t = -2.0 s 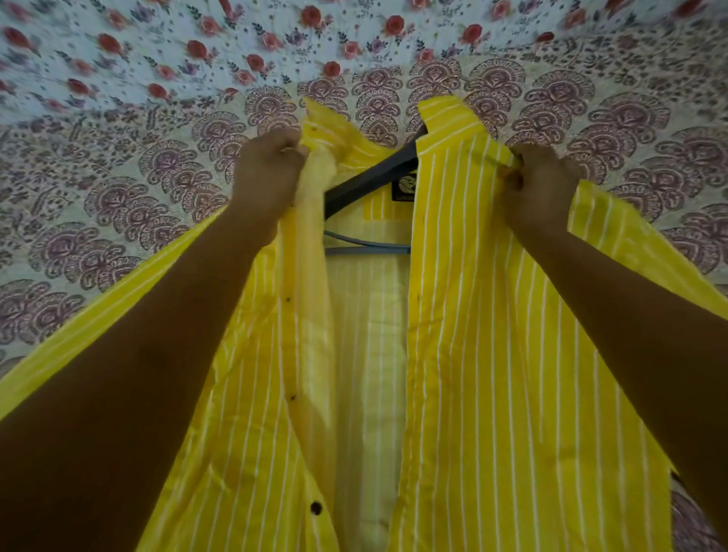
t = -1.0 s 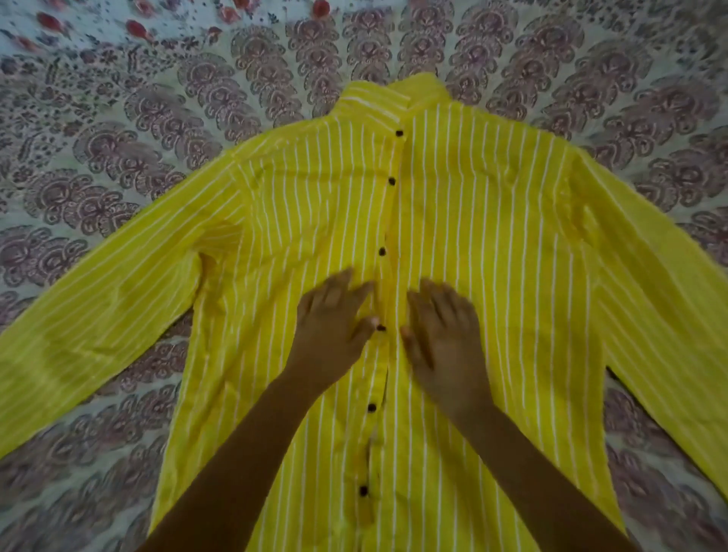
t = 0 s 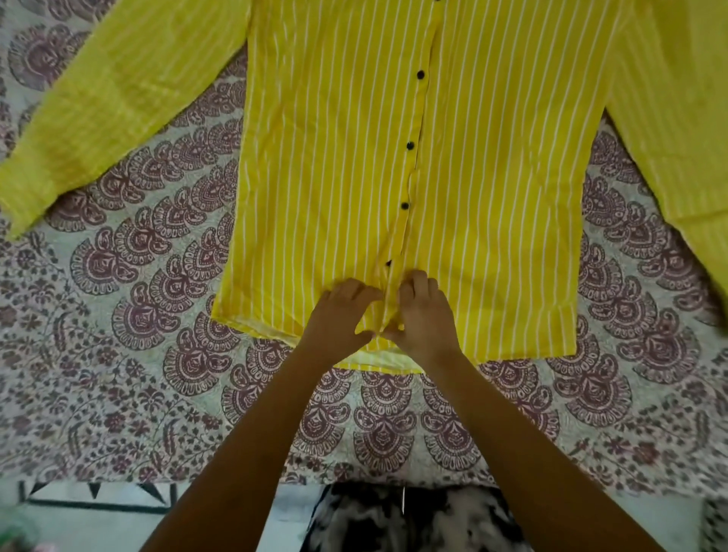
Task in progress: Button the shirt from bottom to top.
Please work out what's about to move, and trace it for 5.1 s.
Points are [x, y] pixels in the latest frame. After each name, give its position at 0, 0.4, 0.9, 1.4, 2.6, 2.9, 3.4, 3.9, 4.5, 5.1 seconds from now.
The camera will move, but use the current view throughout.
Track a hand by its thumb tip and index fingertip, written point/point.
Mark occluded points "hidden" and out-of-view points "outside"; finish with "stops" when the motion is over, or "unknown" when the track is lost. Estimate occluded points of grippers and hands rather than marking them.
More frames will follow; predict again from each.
yellow striped shirt: [415, 125] [414, 136] [411, 148] [412, 154] [410, 170] [411, 171] [412, 172] [415, 174] [417, 171] [411, 170]
left hand: [372, 344]/[377, 302] [360, 331]/[365, 329] [354, 317]/[356, 323] [390, 270]/[388, 258] [406, 268]/[408, 264] [399, 266]/[400, 264] [402, 268]/[408, 266] [392, 268]/[402, 265] [400, 261]/[400, 259] [390, 264]/[387, 260]
right hand: [389, 343]/[407, 305] [399, 344]/[406, 321] [414, 355]/[412, 344] [408, 284]/[428, 264] [419, 274]/[413, 273] [420, 271]/[415, 270] [423, 277]/[413, 268] [407, 273]/[408, 271] [409, 270]/[409, 267] [419, 268]/[412, 265]

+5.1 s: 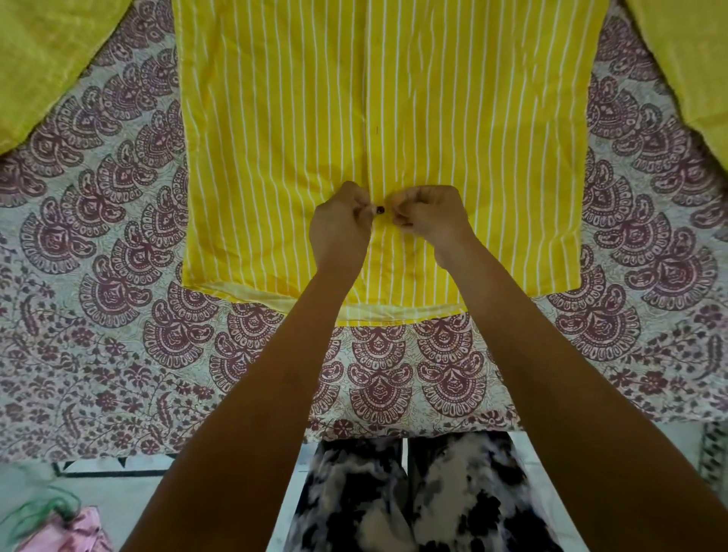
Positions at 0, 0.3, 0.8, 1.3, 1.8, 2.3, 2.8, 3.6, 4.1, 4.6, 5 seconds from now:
yellow striped shirt: [382, 89] [378, 64] [381, 51] [386, 56] [387, 62] [386, 65] [388, 69] [382, 76] [384, 72] [378, 51] [386, 54]
left hand: [370, 207]/[366, 204] [350, 175]/[351, 163] [346, 143]/[360, 133] [375, 143]/[383, 139] [381, 130]/[387, 122] [382, 133]/[388, 126] [374, 136]/[388, 129] [377, 135]/[378, 129] [366, 136]/[364, 129] [344, 68]/[355, 45] [376, 65]/[382, 51]
right hand: [402, 208]/[393, 205] [396, 167]/[388, 160] [391, 142]/[400, 120] [413, 136]/[410, 129] [404, 147]/[402, 130] [402, 153]/[398, 131] [394, 142]/[392, 138] [390, 141]/[386, 143] [391, 141]/[385, 146] [362, 79]/[379, 39] [408, 64]/[404, 60]

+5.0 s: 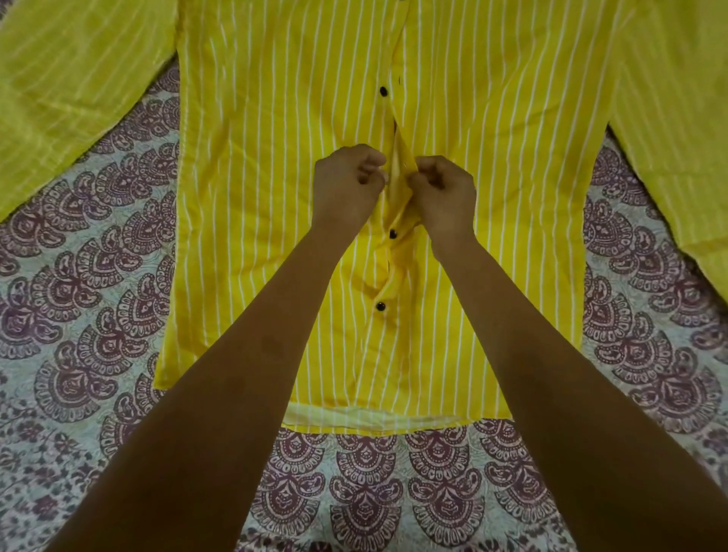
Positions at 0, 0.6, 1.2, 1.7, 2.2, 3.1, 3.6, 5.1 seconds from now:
yellow striped shirt: [387, 165] [389, 168] [389, 169] [387, 168] [387, 168] [388, 158] [393, 145] [391, 151]
left hand: [377, 174]/[383, 161] [384, 166]/[387, 166] [388, 167]/[392, 162] [388, 171]/[396, 168] [392, 162]/[396, 165] [379, 165]/[373, 151] [355, 92]/[363, 82] [401, 78]/[402, 74]
right hand: [408, 177]/[404, 170] [402, 178]/[400, 170] [406, 189]/[401, 172] [412, 177]/[398, 174] [393, 181]/[394, 176] [395, 170]/[392, 176] [387, 110]/[409, 63] [418, 97]/[407, 84]

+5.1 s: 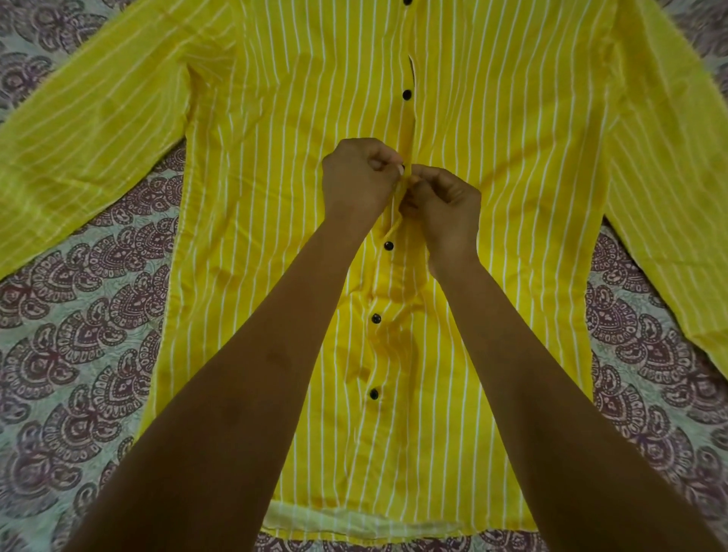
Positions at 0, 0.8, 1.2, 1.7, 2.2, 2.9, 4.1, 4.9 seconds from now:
left hand: [399, 168]/[400, 164] [394, 175]/[400, 174] [383, 171]/[385, 169] [370, 152]/[374, 142] [387, 119]/[404, 98] [404, 105]/[410, 99] [411, 92]/[417, 91] [406, 94]/[408, 92]
right hand: [416, 184]/[405, 173] [398, 187]/[397, 187] [402, 184]/[399, 178] [414, 145]/[416, 144] [411, 101]/[419, 105] [420, 121]/[420, 108] [433, 109]/[421, 98] [416, 105]/[411, 104]

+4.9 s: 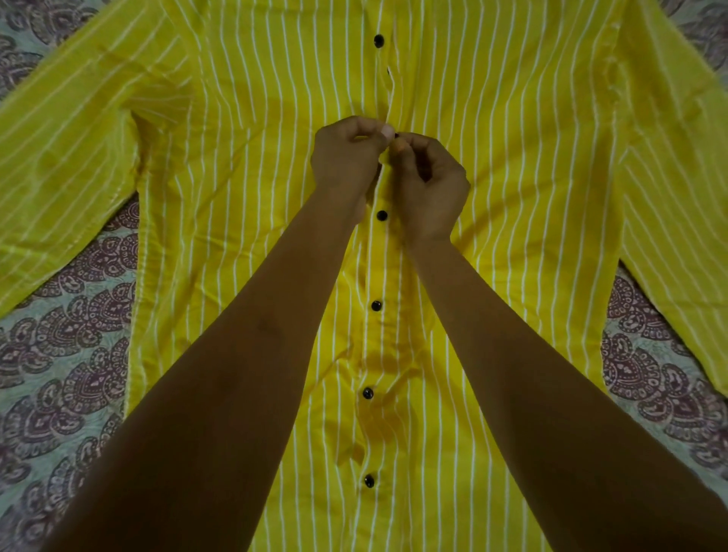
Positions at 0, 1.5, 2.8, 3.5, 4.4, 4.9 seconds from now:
yellow striped shirt: [378, 279] [386, 246] [383, 239] stops
left hand: [388, 130]/[390, 130] [397, 58]/[389, 45] [397, 16]/[401, 26] [392, 27]/[394, 48] [390, 24]/[400, 39] [399, 27]/[407, 34]
right hand: [400, 143]/[394, 142] [404, 74]/[400, 73] [416, 45]/[407, 37] [413, 21]/[408, 30] [419, 37]/[411, 34] [418, 39]/[425, 21]

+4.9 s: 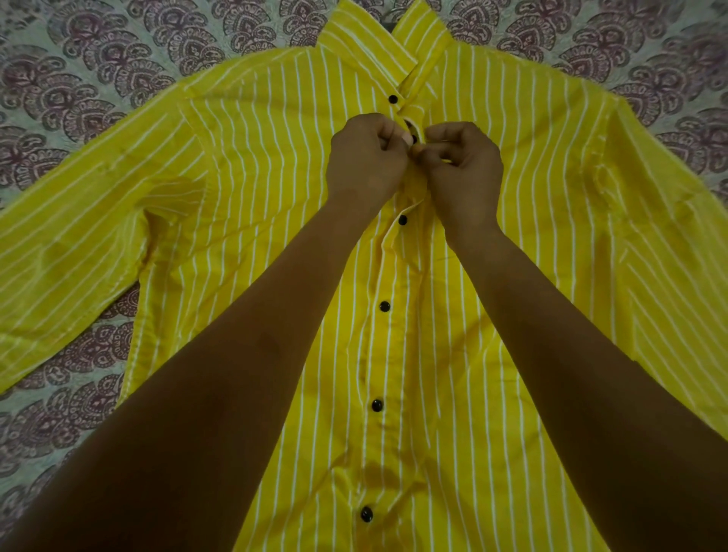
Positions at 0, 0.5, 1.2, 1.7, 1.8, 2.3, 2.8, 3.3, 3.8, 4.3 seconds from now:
yellow striped shirt: [383, 332] [382, 333] [384, 334] [383, 333] [383, 334] [382, 333] [369, 360] [369, 360] [369, 360] [407, 381]
left hand: [400, 138]/[407, 144] [394, 143]/[407, 150] [399, 148]/[405, 156] [396, 144]/[399, 153] [396, 145]/[402, 155] [390, 132]/[384, 138] [368, 190]/[364, 171] [457, 504]/[453, 465] outside outside
right hand: [418, 149]/[424, 134] [418, 141]/[403, 143] [406, 148]/[409, 145] [401, 158]/[399, 153] [407, 152]/[397, 158] [408, 146]/[404, 155] [430, 189]/[426, 175] outside/[578, 511] outside outside

